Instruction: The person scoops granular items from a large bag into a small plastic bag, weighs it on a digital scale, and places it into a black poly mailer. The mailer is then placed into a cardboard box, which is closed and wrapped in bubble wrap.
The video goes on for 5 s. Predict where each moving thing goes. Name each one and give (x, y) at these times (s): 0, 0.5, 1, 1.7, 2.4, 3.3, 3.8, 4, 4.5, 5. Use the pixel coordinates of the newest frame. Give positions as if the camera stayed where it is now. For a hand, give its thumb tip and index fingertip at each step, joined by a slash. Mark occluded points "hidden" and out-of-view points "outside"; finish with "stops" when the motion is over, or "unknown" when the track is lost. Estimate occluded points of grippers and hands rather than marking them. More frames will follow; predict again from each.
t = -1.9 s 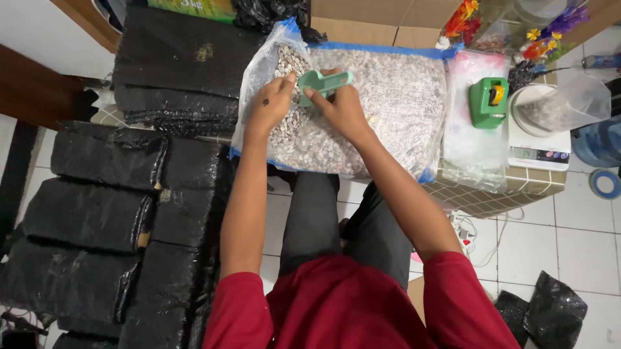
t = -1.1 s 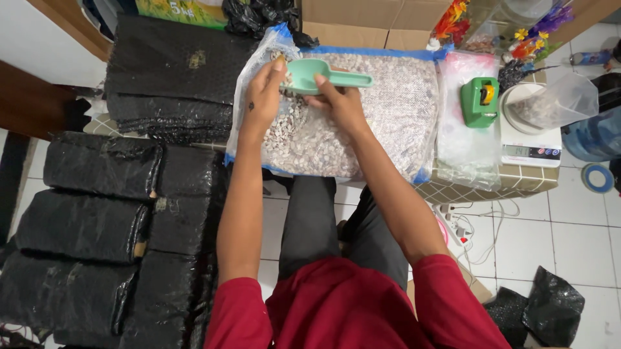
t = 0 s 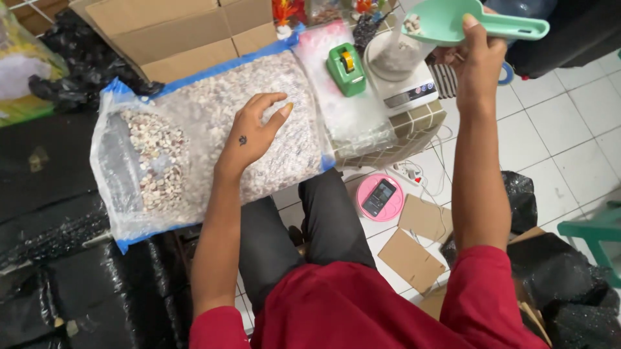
mint green plastic scoop: (464, 22) (451, 14) (303, 76) (193, 127) (195, 121) (371, 52) (420, 14) (360, 41) (194, 139) (158, 156)
left hand: (287, 111)/(286, 98) (284, 117)/(282, 105) (199, 123)/(194, 113) (150, 162)/(153, 142) (140, 158)/(137, 132) (216, 132)/(212, 116) (218, 136)/(215, 123) (207, 139)/(203, 125) (166, 160)/(161, 147) (137, 186)/(128, 168)
right hand: (471, 25)/(472, 7) (438, 23)/outside (292, 88)/(298, 55) (172, 143)/(176, 122) (170, 128)/(186, 116) (375, 57)/(374, 51) (410, 33)/outside (345, 52)/(358, 20) (194, 159)/(173, 134) (176, 173)/(133, 169)

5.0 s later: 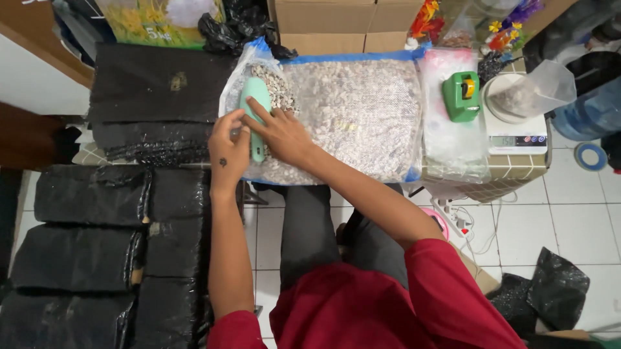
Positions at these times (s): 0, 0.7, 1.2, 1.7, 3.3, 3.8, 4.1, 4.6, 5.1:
small brown cardboard box: hidden hidden hidden hidden outside outside (398, 6) (450, 29) (374, 94)
left hand: (247, 131)/(246, 112) (257, 122)/(259, 108) (274, 130)/(256, 113) (295, 121)/(280, 99) (334, 37)/(341, 0) (333, 38)/outside (336, 40)/(345, 0) (352, 51)/(345, 35) (382, 56)/(354, 23)
right hand: (273, 133)/(244, 114) (284, 138)/(261, 112) (347, 64)/(338, 44) outside outside unknown

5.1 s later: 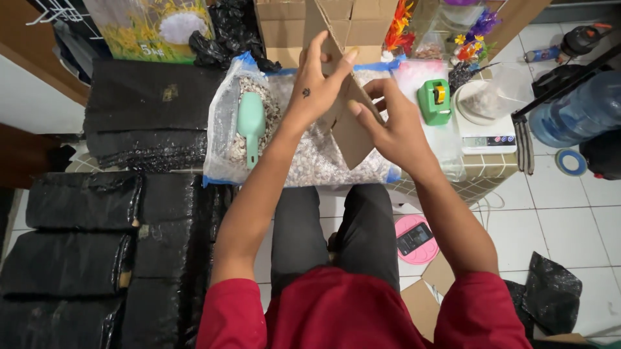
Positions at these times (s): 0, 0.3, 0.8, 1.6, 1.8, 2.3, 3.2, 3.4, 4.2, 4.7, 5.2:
small brown cardboard box: (344, 92) (347, 99) (346, 103) (352, 102) (354, 102) (359, 105) (354, 98) (353, 98) (357, 105) (352, 102) (351, 102)
left hand: (349, 59)/(325, 33) (341, 70)/(333, 47) (326, 87)/(319, 57) (317, 117)/(316, 86) (325, 116)/(322, 82) (355, 88)/(350, 72) (350, 26)/(346, 30) (352, 25)/(347, 29) (344, 89)/(357, 84) (357, 160)/(359, 129) (349, 129)/(363, 117)
right hand: (358, 108)/(364, 94) (362, 96)/(367, 80) (364, 90)/(372, 63) (384, 63)/(376, 22) (378, 59)/(373, 52) (377, 79)/(374, 49) (381, 135)/(384, 89) (384, 134)/(374, 97) (378, 123)/(384, 114) (386, 117)/(390, 118) (395, 110)/(393, 116)

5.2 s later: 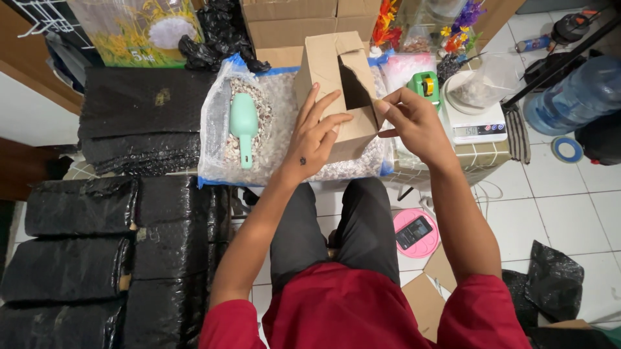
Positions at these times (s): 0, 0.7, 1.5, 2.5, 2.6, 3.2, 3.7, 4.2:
small brown cardboard box: (338, 97) (337, 96) (352, 95) (338, 112) (339, 111) (335, 113) (340, 120) (342, 117)
left hand: (337, 123)/(350, 111) (342, 125)/(314, 94) (305, 119)/(314, 98) (300, 114)/(292, 107) (302, 115)/(298, 108) (352, 161)/(326, 116) (345, 181)/(326, 141) (341, 172)/(325, 150)
right hand: (381, 103)/(380, 109) (353, 112)/(366, 84) (389, 94)/(377, 93) (382, 101)/(378, 91) (380, 106)/(383, 88) (353, 102)/(361, 85) (329, 82)/(341, 71) (329, 72)/(350, 66)

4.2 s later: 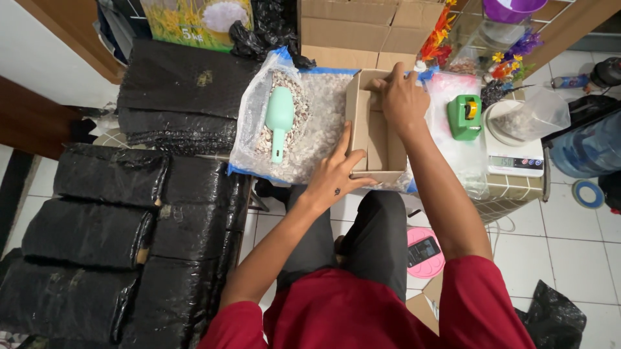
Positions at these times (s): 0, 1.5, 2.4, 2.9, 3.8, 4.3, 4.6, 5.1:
small brown cardboard box: (378, 126) (380, 125) (382, 125) (387, 145) stops
black plastic bag: (253, 40) (250, 42) (244, 7) (272, 30) (358, 101) (332, 112) (313, 103) (324, 132)
left hand: (374, 182)/(362, 158) (285, 45)/(278, 51) outside unknown
right hand: (376, 80)/(398, 78) (422, 90)/(431, 65) (421, 88)/(429, 68) (414, 81)/(429, 50) (433, 75)/(424, 74) (401, 97)/(404, 96) (405, 107)/(403, 87) (397, 99)/(407, 63)

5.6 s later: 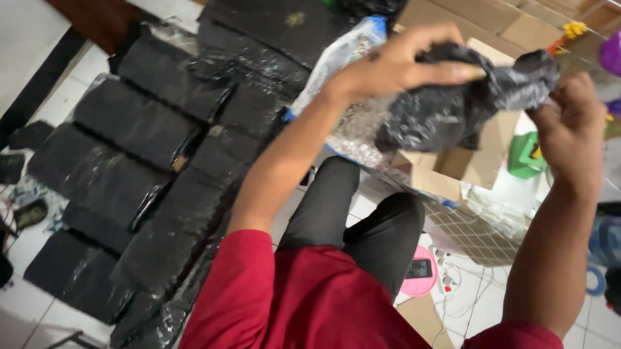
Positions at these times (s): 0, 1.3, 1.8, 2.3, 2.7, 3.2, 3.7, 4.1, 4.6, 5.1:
black plastic bag: (456, 102) (492, 82) (519, 88) (530, 95) (537, 106) (536, 104) (534, 106) (538, 121) (499, 98) (495, 91)
left hand: (463, 74)/(462, 66) (466, 15)/(457, 20) (471, 22)/(459, 24) (473, 54)/(482, 31) (463, 89)/(468, 69) (466, 89)/(479, 63) (495, 87)/(461, 73) (486, 79)/(467, 69) (452, 60)/(455, 46) (445, 49)/(447, 34)
right hand: (526, 102)/(534, 88) outside outside outside outside outside outside outside (569, 110)/(620, 98) (464, 134)/(470, 121)

